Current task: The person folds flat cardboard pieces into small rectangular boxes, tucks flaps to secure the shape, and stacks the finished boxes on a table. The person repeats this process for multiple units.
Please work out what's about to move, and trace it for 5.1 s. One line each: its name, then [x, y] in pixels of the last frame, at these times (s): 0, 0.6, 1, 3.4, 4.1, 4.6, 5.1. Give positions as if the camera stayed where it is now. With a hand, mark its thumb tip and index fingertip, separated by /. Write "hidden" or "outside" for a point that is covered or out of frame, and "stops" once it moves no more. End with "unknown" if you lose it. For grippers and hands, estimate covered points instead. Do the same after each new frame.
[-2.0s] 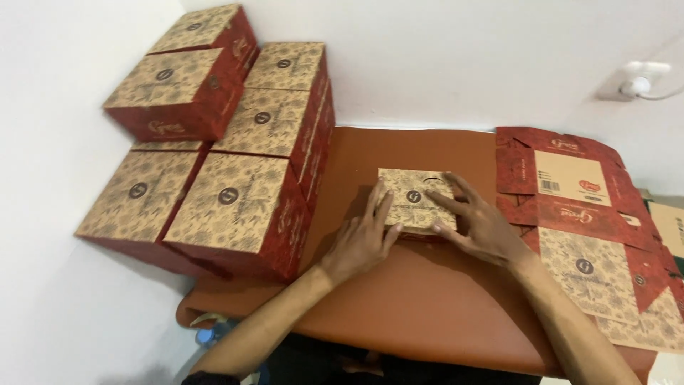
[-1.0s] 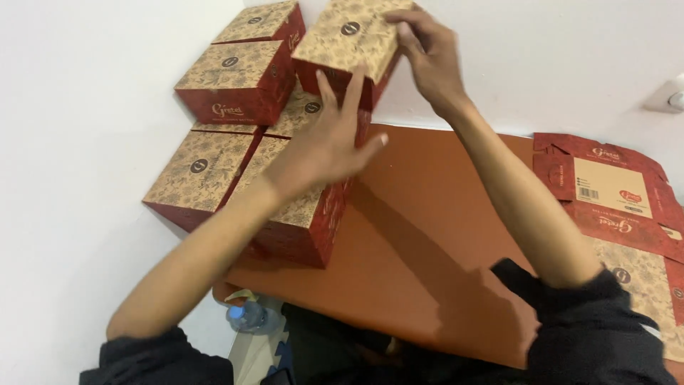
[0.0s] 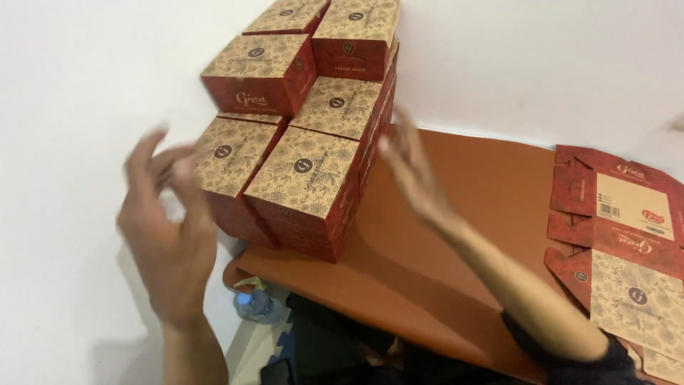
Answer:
stack of red and tan boxes: [269, 187] [263, 185] [257, 190] outside outside outside hidden
left hand: [186, 158]/[168, 128] [210, 246]/[210, 232] [198, 254]/[211, 246] unknown
right hand: [385, 142]/[394, 105] [345, 185]/[361, 170] [330, 202]/[351, 179] outside/[290, 374] unknown

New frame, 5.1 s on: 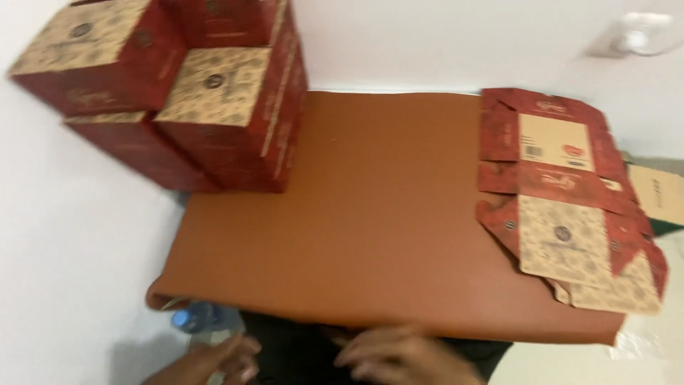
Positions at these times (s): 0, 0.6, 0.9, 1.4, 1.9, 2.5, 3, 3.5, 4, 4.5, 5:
flat red and tan cardboard box blank: [558, 187] [563, 181] [567, 159] [514, 116] [396, 135] [396, 146] [395, 144] [380, 138] stops
left hand: [263, 364]/[276, 341] [389, 198]/[378, 198] [381, 201]/[379, 197] [371, 195]/[382, 157] [352, 164]/[342, 126] [348, 176]/[351, 151] [359, 187]/[343, 168] [345, 154]/[337, 146] [348, 166]/[348, 161] [347, 196]/[345, 190] [354, 185]/[350, 174]
right hand: [389, 345]/[378, 335] [511, 230]/[512, 215] [597, 206]/[582, 200] [636, 160]/[634, 146] [444, 188]/[445, 156] [411, 193]/[404, 174] [408, 187]/[408, 174] [396, 177]/[395, 169] [389, 184]/[376, 182] [389, 181]/[373, 180] [403, 171]/[415, 172]

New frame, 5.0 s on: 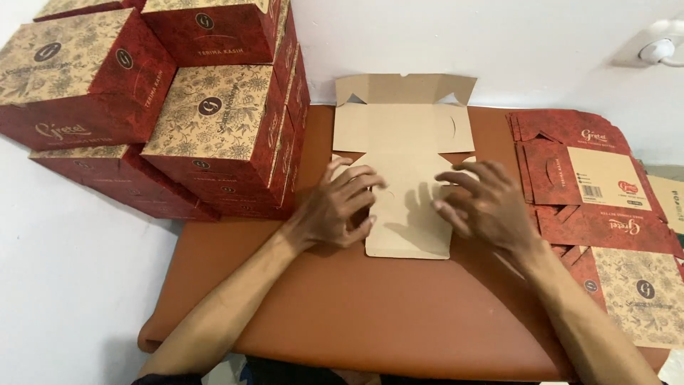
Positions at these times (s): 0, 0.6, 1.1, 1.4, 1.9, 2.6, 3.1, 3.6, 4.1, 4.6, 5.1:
left hand: [375, 221]/[371, 208] [379, 249]/[354, 233] [384, 243]/[366, 234] [388, 244]/[371, 232] [386, 246]/[374, 233] [383, 246]/[397, 224] [365, 187]/[355, 154] [380, 205]/[383, 175] [385, 204]/[380, 161] [366, 182]/[381, 165] [382, 247]/[379, 214]
right hand: [433, 204]/[447, 203] [408, 253]/[424, 234] [414, 250]/[427, 230] [425, 253]/[437, 227] [441, 204]/[446, 202] [439, 187]/[431, 172] [429, 188]/[421, 181] [430, 190]/[403, 181] [415, 195]/[408, 174] [450, 184]/[454, 178] [450, 186]/[452, 181]

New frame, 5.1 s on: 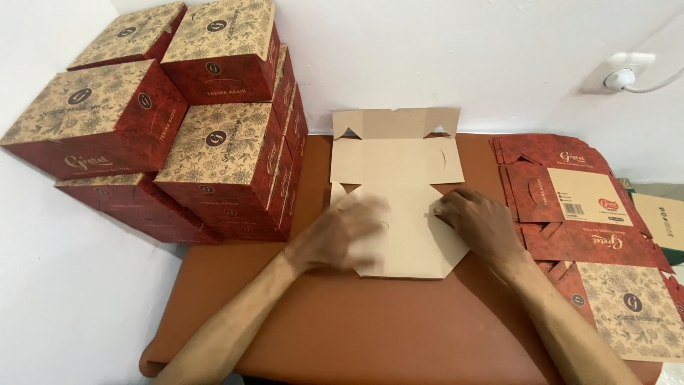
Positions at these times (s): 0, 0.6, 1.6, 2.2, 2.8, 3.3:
flat red and tan cardboard box blank: [397, 192] [393, 179] [395, 191] [391, 206] [392, 206] [396, 199]
left hand: [375, 267]/[373, 236] [370, 224]/[369, 218] [358, 202]/[344, 167] [375, 229]/[374, 200] [375, 228]/[348, 180] [349, 205]/[352, 175]
right hand: [441, 209]/[443, 204] [444, 219]/[435, 210] [441, 195]/[449, 169] [407, 228]/[420, 191] [423, 210]/[435, 175] [435, 203]/[442, 177]

